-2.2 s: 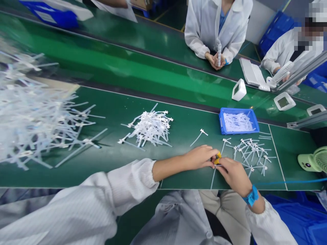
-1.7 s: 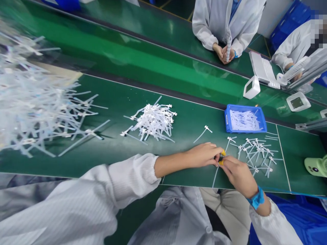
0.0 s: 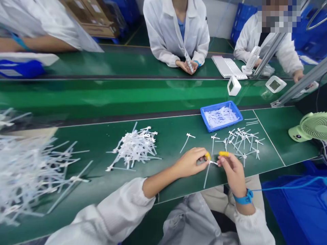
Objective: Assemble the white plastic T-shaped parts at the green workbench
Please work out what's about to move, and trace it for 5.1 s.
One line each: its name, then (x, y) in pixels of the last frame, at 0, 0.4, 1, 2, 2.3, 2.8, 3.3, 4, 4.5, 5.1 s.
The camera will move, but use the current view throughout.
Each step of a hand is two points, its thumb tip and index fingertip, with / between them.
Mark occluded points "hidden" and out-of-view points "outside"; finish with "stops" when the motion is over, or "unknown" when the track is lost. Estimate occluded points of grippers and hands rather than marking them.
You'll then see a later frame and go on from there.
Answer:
white plastic T-shaped part with tubes: (208, 168) (212, 167) (211, 167) (215, 165) (227, 155) (239, 138) hidden hidden hidden hidden
white plastic T-shaped part with tubes: (187, 139) (187, 139) (187, 139) (187, 139) (190, 147) (196, 161) (193, 175) (202, 170) (204, 171) (212, 171)
short translucent plastic tube: hidden hidden hidden hidden hidden hidden hidden (215, 124) (225, 148) (215, 159)
left hand: (208, 162)/(207, 163) (212, 163)/(207, 165) (210, 162)/(208, 166) (211, 167)/(209, 167) (195, 143)/(198, 142) (201, 153)/(201, 155) (199, 166)/(206, 171) (203, 163)/(208, 166) (208, 166)/(208, 164) (207, 165)/(208, 166)
right hand: (221, 158)/(219, 158) (213, 163)/(211, 163) (213, 162)/(211, 166) (212, 163)/(211, 161) (229, 154)/(227, 153) (239, 134)/(236, 132) (216, 124)/(214, 129) (216, 123)/(212, 124) (226, 147)/(222, 149) (221, 159)/(217, 165)

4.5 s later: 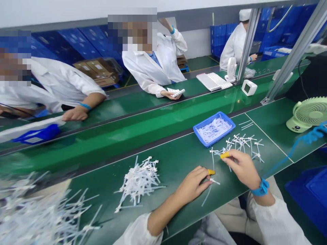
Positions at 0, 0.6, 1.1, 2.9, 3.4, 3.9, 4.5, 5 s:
white plastic T-shaped part with tubes: (210, 187) (217, 186) (216, 186) hidden hidden (217, 187) stops
short translucent plastic tube: (223, 159) (217, 172) (219, 175) hidden hidden hidden (217, 178) hidden
left hand: (213, 181)/(213, 179) (211, 181)/(213, 181) (214, 183)/(213, 182) (220, 181)/(217, 185) (220, 182)/(217, 188) (217, 182)/(217, 184) (217, 182)/(213, 181) (217, 181)/(212, 181)
right hand: (223, 157)/(221, 160) (222, 171)/(221, 178) (219, 174)/(220, 176) unknown

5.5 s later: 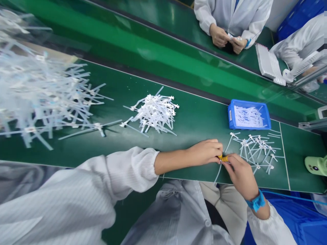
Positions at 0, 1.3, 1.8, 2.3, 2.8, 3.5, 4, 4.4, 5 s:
white plastic T-shaped part with tubes: (219, 170) (226, 159) (225, 162) (224, 160) (232, 148) hidden hidden hidden hidden
short translucent plastic tube: hidden (224, 154) (226, 158) (226, 160) (230, 162) hidden hidden hidden hidden
left hand: (221, 163)/(218, 159) (226, 155)/(219, 153) (226, 156)/(223, 157) (228, 156)/(224, 157) (238, 146)/(231, 145) (166, 93)/(168, 85) (154, 92)/(153, 90) (166, 94)/(162, 88) (232, 159)/(234, 146)
right hand: (225, 161)/(223, 165) (228, 155)/(224, 154) (226, 157)/(223, 158) (229, 158)/(225, 159) (230, 158)/(226, 158) (227, 160)/(222, 158) (226, 162)/(219, 159) (225, 162)/(218, 158) (234, 157)/(232, 149)

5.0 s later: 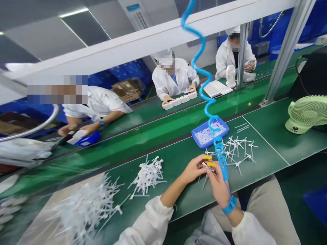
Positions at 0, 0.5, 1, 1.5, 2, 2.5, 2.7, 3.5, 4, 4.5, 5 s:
white plastic T-shaped part with tubes: (203, 168) (198, 165) (197, 170) (200, 171) (204, 180) stops
white plastic T-shaped part with tubes: (207, 177) (200, 176) (196, 178) (198, 185) (203, 186) stops
short translucent plastic tube: hidden hidden hidden hidden hidden hidden (205, 134) (211, 175) (206, 172) stops
left hand: (209, 171)/(211, 158) (199, 163)/(203, 161) (195, 168)/(201, 160) (202, 173)/(203, 171) (203, 174)/(203, 174) (206, 177)/(206, 175) (205, 176)/(206, 175) (202, 176)/(206, 173) (202, 175)/(204, 169) (203, 175)/(204, 171) (204, 175)/(201, 172)
right hand: (208, 169)/(205, 164) (205, 169)/(203, 170) (202, 174)/(196, 172) (200, 178)/(195, 179) (203, 139)/(201, 139) (205, 132)/(204, 135) (206, 132)/(204, 134) (212, 174)/(217, 179) (207, 171)/(207, 175) (206, 172)/(205, 172) (205, 172)/(205, 171)

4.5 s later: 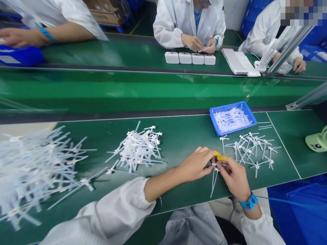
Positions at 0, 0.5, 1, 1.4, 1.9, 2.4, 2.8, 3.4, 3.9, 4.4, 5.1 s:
white plastic T-shaped part with tubes: (214, 171) (214, 172) (214, 171) (214, 174) (215, 172) (215, 172) (215, 173) (215, 162) (210, 158) (233, 171) (240, 174)
white plastic T-shaped part with tubes: (216, 178) (216, 178) (216, 178) (216, 178) (216, 178) (216, 178) (216, 178) (219, 175) (220, 178) (223, 187) (223, 187)
short translucent plastic tube: (218, 163) (218, 163) (217, 163) hidden hidden hidden hidden (214, 152) (209, 146) (233, 161) (240, 168)
left hand: (213, 167)/(215, 163) (213, 166)/(212, 164) (215, 166)/(214, 163) (217, 165)/(215, 159) (216, 164)/(216, 157) (215, 164)/(214, 158) (215, 163)/(215, 158) (213, 158)/(216, 152) (215, 154)/(211, 151) (236, 167)/(231, 166) (241, 170)/(241, 170)
right hand: (219, 165)/(217, 165) (218, 165)/(218, 164) (218, 165)/(218, 165) (220, 163)/(214, 164) (218, 163)/(219, 167) (217, 162)/(220, 170) (217, 163)/(219, 168) (227, 170)/(223, 167) (224, 172)/(217, 171) (237, 167)/(231, 164) (242, 169)/(235, 169)

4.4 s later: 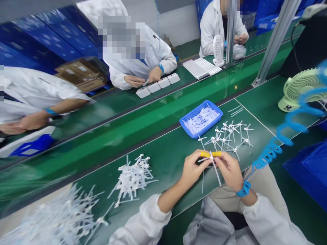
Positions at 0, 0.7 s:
short translucent plastic tube: (211, 154) (217, 157)
left hand: (212, 159)/(210, 159) (215, 159)/(217, 159)

